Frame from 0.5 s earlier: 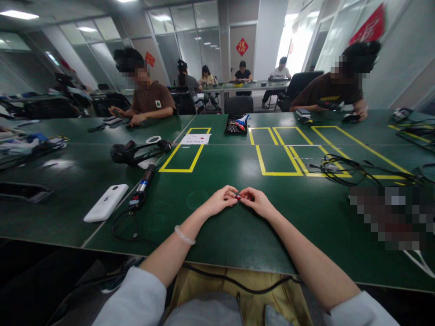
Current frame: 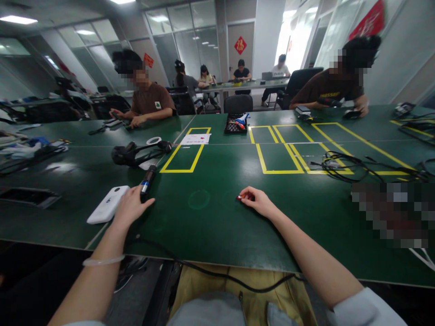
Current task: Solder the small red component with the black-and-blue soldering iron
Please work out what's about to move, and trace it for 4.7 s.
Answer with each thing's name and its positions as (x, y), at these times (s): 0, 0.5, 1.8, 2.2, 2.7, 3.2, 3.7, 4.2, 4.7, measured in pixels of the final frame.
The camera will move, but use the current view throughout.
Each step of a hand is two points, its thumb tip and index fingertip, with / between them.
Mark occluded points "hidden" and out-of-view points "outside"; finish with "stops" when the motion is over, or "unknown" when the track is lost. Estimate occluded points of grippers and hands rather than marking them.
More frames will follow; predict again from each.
black-and-blue soldering iron: (146, 184) (153, 183) (241, 177) (232, 179) (166, 182) (144, 185) stops
left hand: (153, 197)/(145, 186) (158, 202)/(151, 193) (245, 198)/(237, 182) (233, 199)/(226, 182) (167, 198)/(158, 188) (144, 200)/(137, 197) (216, 185)/(217, 185) (239, 194)/(242, 186) (239, 198)/(236, 195)

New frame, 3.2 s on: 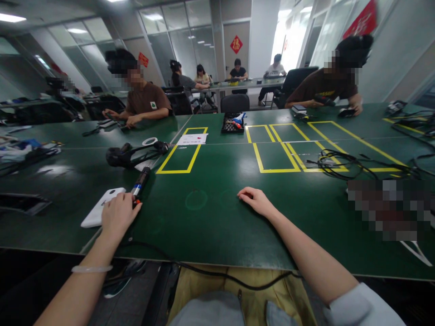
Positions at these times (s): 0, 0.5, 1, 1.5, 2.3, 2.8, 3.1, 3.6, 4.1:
black-and-blue soldering iron: (139, 187) (138, 189) (138, 189) (138, 189) (140, 183) (139, 187) (163, 183) (226, 180) (229, 179)
left hand: (139, 202)/(132, 199) (212, 186)/(213, 185) (236, 193)/(238, 186) (236, 198)/(233, 194) (153, 195)/(144, 185) (145, 204)/(137, 196) (170, 202)/(162, 193) (229, 203)/(226, 186) (233, 203)/(229, 186)

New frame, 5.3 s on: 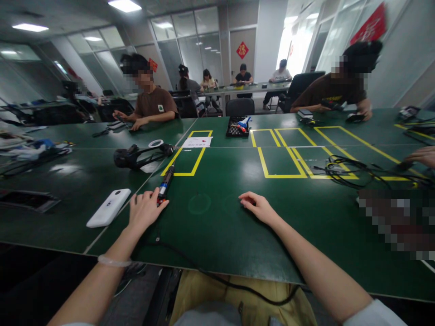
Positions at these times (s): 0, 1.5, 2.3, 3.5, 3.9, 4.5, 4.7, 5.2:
black-and-blue soldering iron: (165, 184) (142, 191) (142, 191) (143, 189) (143, 190) (206, 183) (228, 184) (238, 185)
left hand: (166, 201)/(158, 190) (245, 203)/(247, 190) (244, 203)/(241, 200) (147, 204)/(140, 197) (150, 207)/(142, 199) (211, 203)/(204, 192) (231, 205)/(226, 189) (240, 207)/(236, 188)

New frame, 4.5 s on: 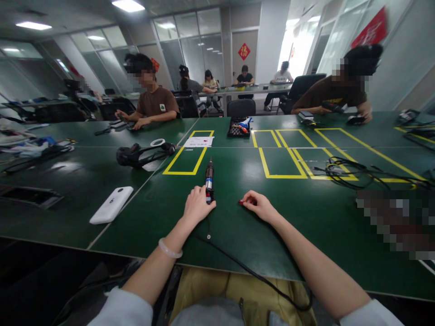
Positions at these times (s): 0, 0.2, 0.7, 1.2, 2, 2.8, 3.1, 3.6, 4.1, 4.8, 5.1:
black-and-blue soldering iron: (209, 181) (231, 182) (241, 183) (241, 181) (181, 185) (154, 185) stops
left hand: (213, 201)/(207, 190) (233, 203)/(228, 188) (242, 206)/(238, 187) (245, 200)/(237, 184) (180, 202)/(172, 190) (153, 201)/(148, 200) (194, 191)/(194, 190) (245, 198)/(245, 186) (244, 196)/(242, 197) (206, 194)/(206, 184) (156, 204)/(147, 192)

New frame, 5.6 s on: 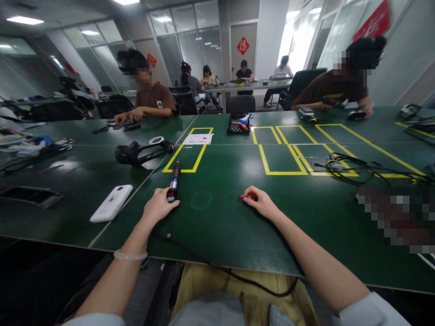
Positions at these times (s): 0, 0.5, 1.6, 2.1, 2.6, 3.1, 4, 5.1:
black-and-blue soldering iron: (174, 182) (237, 178) (229, 180) (161, 184) (152, 183) stops
left hand: (179, 200)/(172, 190) (239, 200)/(235, 184) (229, 201)/(224, 183) (161, 200)/(154, 188) (151, 200)/(145, 199) (234, 192)/(236, 187) (247, 196)/(243, 194) (155, 205)/(149, 194)

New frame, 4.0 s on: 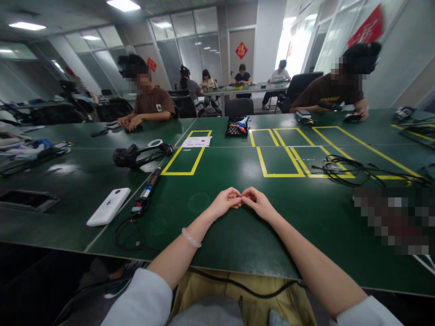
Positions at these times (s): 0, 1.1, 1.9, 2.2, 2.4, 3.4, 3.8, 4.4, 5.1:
black-and-blue soldering iron: (149, 188) (150, 188) (234, 183) (238, 184) (238, 183) (148, 189) (144, 187) stops
left hand: (243, 199)/(240, 197) (152, 209)/(146, 198) (237, 206)/(234, 189) (242, 205)/(237, 187) (243, 202)/(236, 186) (151, 202)/(143, 192) (145, 199)/(139, 201) (239, 194)/(241, 185) (243, 198)/(240, 196)

